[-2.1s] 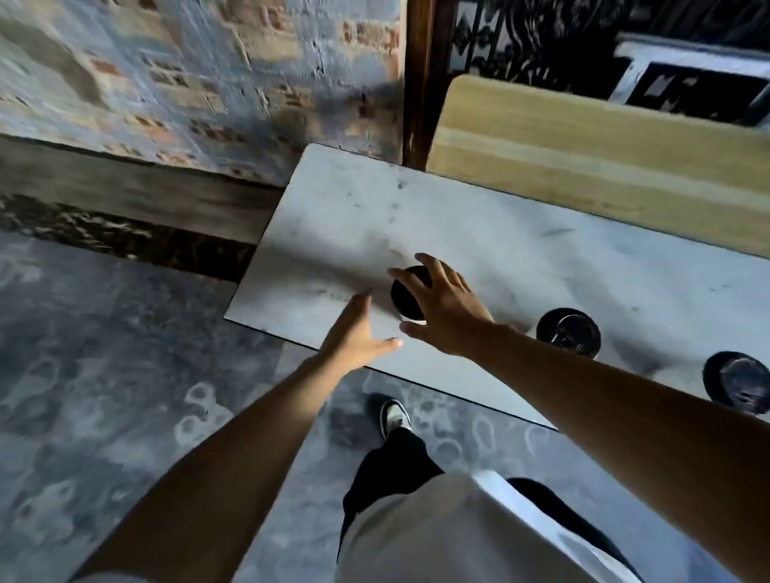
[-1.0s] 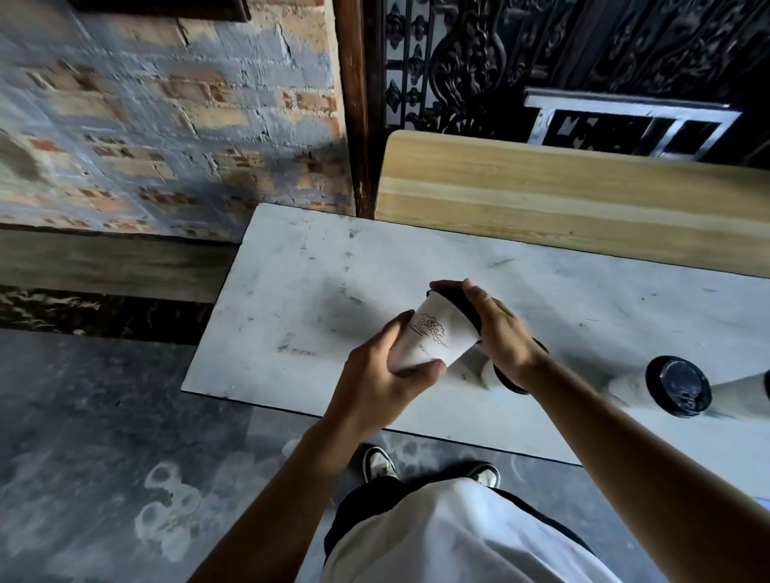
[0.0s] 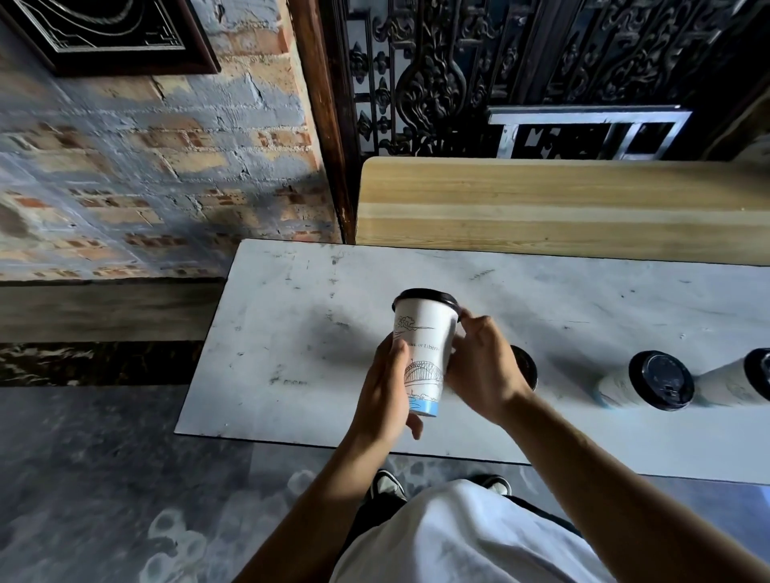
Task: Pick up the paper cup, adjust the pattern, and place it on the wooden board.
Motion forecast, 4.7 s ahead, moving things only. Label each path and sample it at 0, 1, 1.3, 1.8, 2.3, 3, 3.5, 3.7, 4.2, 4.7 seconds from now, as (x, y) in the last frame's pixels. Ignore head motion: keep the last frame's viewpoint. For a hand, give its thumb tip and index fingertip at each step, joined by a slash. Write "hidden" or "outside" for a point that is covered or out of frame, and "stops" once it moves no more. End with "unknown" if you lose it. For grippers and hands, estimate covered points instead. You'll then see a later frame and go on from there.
white paper cup with black lid: (423, 349) (450, 363) (449, 357) (451, 362) (455, 362) (451, 365) (453, 354) (448, 353) (454, 339) (411, 247)
left hand: (407, 342)/(422, 344) (411, 356)/(433, 335) (421, 352)/(422, 333) (407, 375)/(431, 353) (425, 362)/(422, 352) (408, 377)/(431, 359) (422, 370)/(418, 358) (409, 369)/(421, 344) (436, 360)/(421, 337) (405, 278)/(386, 251)
right hand: (457, 327)/(431, 312) (454, 340)/(448, 316) (475, 336)/(460, 306) (469, 355)/(464, 320) (483, 351)/(468, 318) (479, 368)/(451, 336) (470, 361)/(451, 331) (468, 365)/(446, 350) (459, 356)/(447, 330) (418, 284)/(417, 246)

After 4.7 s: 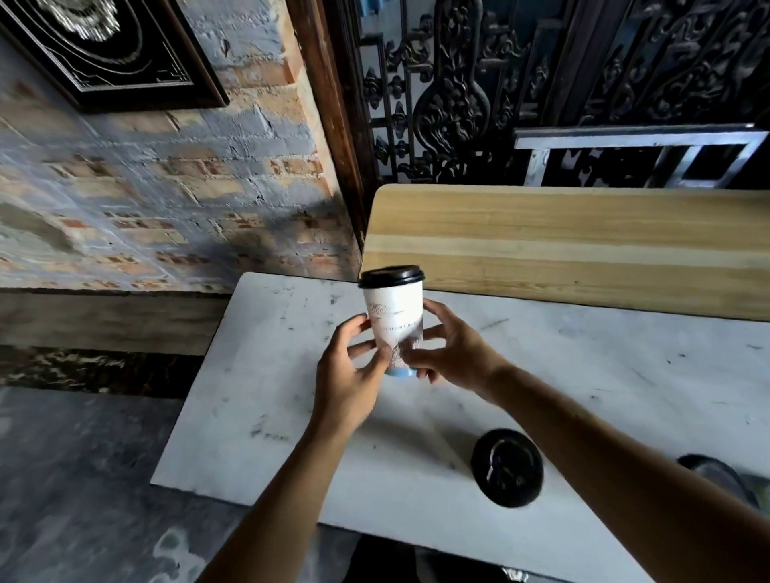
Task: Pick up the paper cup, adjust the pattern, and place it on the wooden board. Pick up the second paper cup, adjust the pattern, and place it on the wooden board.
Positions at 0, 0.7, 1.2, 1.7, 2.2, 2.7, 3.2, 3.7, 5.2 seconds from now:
white paper cup with black lid: (395, 316) (376, 214) (378, 220) stops
white paper cup with black lid: (503, 465) (503, 465) (503, 465) (503, 465) (503, 465) (511, 517) outside outside outside
black plastic cup lid: (507, 468) (507, 468) (507, 468) (507, 468) (507, 468) (524, 502) outside outside (586, 575)
left hand: (389, 348)/(371, 313) (376, 246)/(366, 220) (377, 250)/(366, 225) (384, 296)/(373, 263) (435, 488)/(439, 420) (518, 555)/(508, 489) outside/(502, 541) outside/(520, 558) outside/(540, 554)
right hand: (405, 356)/(409, 307) (379, 246)/(391, 225) (383, 248)/(393, 231) (418, 292)/(431, 266) (494, 479)/(481, 395) (507, 542)/(501, 454) (526, 580)/(499, 511) (571, 507)/(516, 499) (554, 512)/(518, 507)

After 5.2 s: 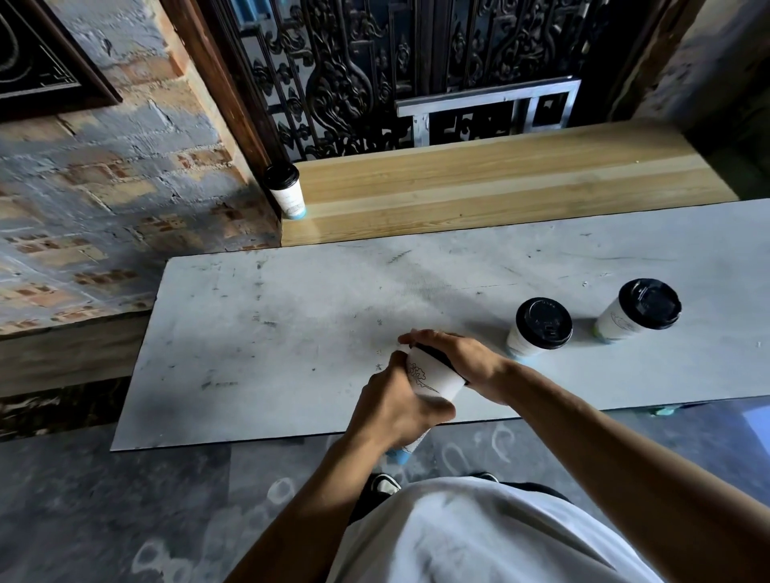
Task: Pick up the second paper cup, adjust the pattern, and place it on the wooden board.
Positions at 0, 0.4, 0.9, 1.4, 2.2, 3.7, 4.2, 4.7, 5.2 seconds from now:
white paper cup with black lid: (428, 385) (410, 379) (421, 373) (433, 363) (443, 347) (437, 345) (438, 338) (442, 338) (426, 328)
black plastic cup lid: (436, 356) (409, 328) (414, 318) (422, 308) (437, 293) (433, 294) (432, 287) (436, 288) (415, 284)
left hand: (449, 409)/(419, 369) (388, 351)/(414, 366) (399, 343)/(391, 328) (409, 346)/(416, 329) (406, 345)/(419, 337) (397, 371)/(414, 343) (422, 352)/(407, 338) (413, 365)/(418, 349) (407, 357)/(397, 338)
right hand: (417, 331)/(399, 342) (437, 336)/(411, 332) (441, 344)/(403, 353) (438, 327)/(425, 321) (455, 333)/(443, 306) (454, 347)/(433, 335) (461, 350)/(443, 326) (464, 350)/(451, 320) (443, 343)/(429, 324)

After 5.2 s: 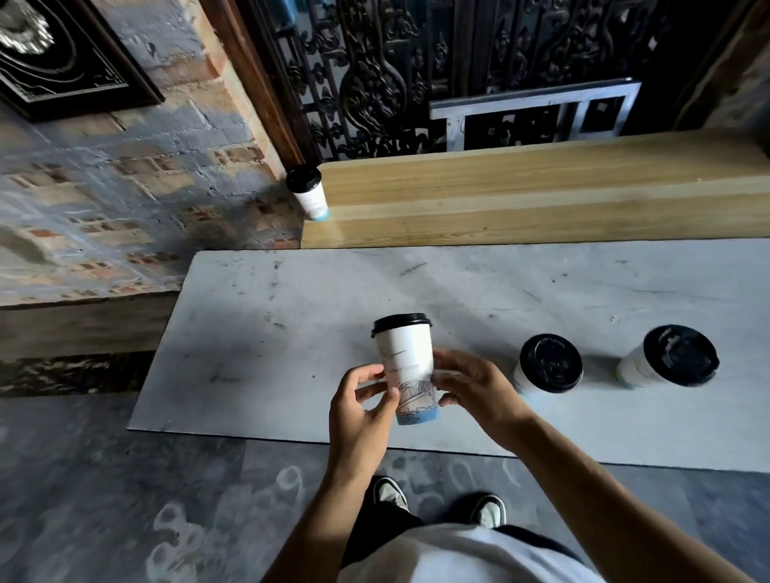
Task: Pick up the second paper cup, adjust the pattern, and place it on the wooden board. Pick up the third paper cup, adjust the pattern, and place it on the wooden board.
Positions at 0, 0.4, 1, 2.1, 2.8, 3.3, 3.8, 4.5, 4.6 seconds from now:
white paper cup with black lid: (409, 368) (371, 262) (385, 188) (394, 191) stops
white paper cup with black lid: (546, 367) (546, 367) (546, 367) (546, 367) (548, 367) (579, 388) (573, 402) (553, 401) (554, 399)
black plastic cup lid: (401, 322) (366, 238) (385, 175) stops
left hand: (393, 390)/(384, 370) (373, 297)/(361, 276) (379, 210)/(377, 191) (437, 281)/(444, 261) (553, 392)/(541, 356) (599, 434)/(555, 376) (600, 450)/(557, 402) (544, 372)/(544, 366) (541, 380)/(544, 371)
right hand: (433, 380)/(423, 356) (380, 291)/(390, 264) (391, 208)/(397, 189) (466, 245)/(464, 226) (553, 389)/(542, 336) (600, 350)/(554, 347) (591, 356)/(546, 352) (599, 364)/(558, 347) (588, 381)/(544, 363)

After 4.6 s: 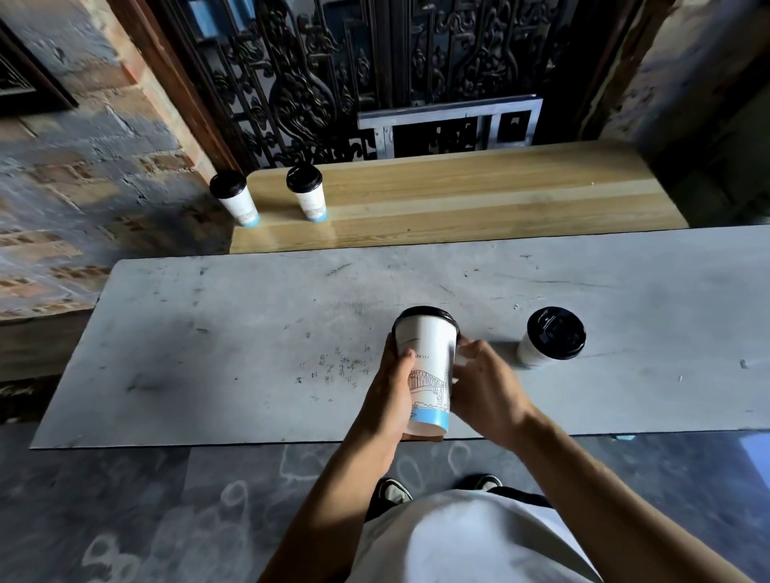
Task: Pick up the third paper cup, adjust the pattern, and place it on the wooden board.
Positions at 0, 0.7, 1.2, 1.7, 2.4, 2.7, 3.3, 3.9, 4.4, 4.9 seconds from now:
white paper cup with black lid: (426, 369) (441, 371) (442, 365) (451, 362) (455, 349) (458, 351) (457, 358) (443, 354) (408, 343) (381, 246)
left hand: (413, 353)/(422, 346) (425, 362)/(421, 335) (407, 358)/(425, 344) (411, 373)/(430, 351) (438, 371)/(423, 346) (428, 376)/(425, 342) (420, 379)/(428, 355) (405, 374)/(409, 354) (396, 369)/(385, 347) (381, 264)/(362, 246)
right hand: (454, 351)/(422, 339) (458, 352)/(430, 355) (471, 338)/(442, 336) (469, 343)/(456, 328) (480, 352)/(473, 302) (482, 349)/(471, 308) (482, 362)/(476, 305) (461, 361)/(442, 330) (426, 355)/(423, 332) (389, 259)/(395, 233)

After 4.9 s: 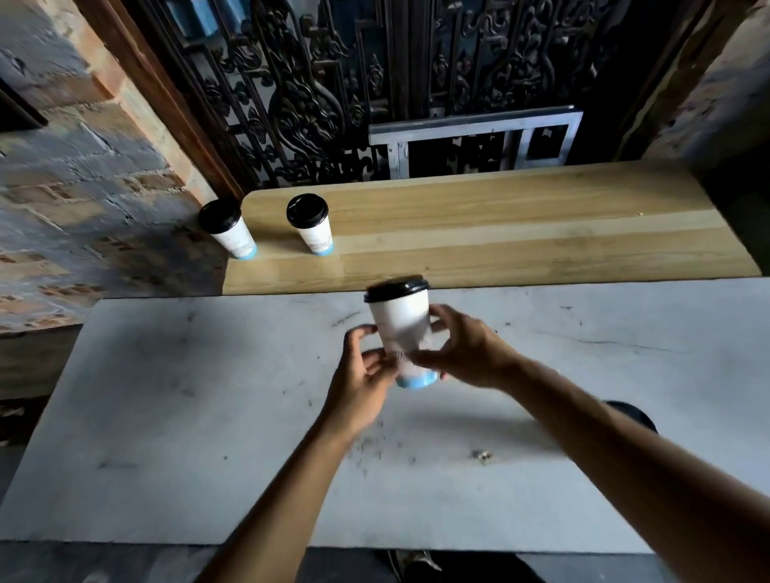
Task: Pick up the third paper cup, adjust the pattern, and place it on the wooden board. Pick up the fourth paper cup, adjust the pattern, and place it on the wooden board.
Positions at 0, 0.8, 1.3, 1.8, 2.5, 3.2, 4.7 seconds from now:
white paper cup with black lid: (404, 331) (397, 215) (399, 221) (405, 223) stops
white paper cup with black lid: (626, 418) (626, 418) (626, 418) (626, 418) (626, 418) (632, 423) (680, 452)
left hand: (403, 348)/(379, 321) (391, 243)/(384, 221) (390, 254)/(391, 239) (395, 281)/(384, 253) (542, 456)/(541, 403) (670, 467)/(631, 416) outside/(714, 447)
right hand: (414, 342)/(420, 302) (405, 237)/(405, 210) (407, 249)/(409, 229) (423, 263)/(439, 230) (624, 412)/(622, 366) (687, 421)/(648, 369) (710, 368)/(661, 361)

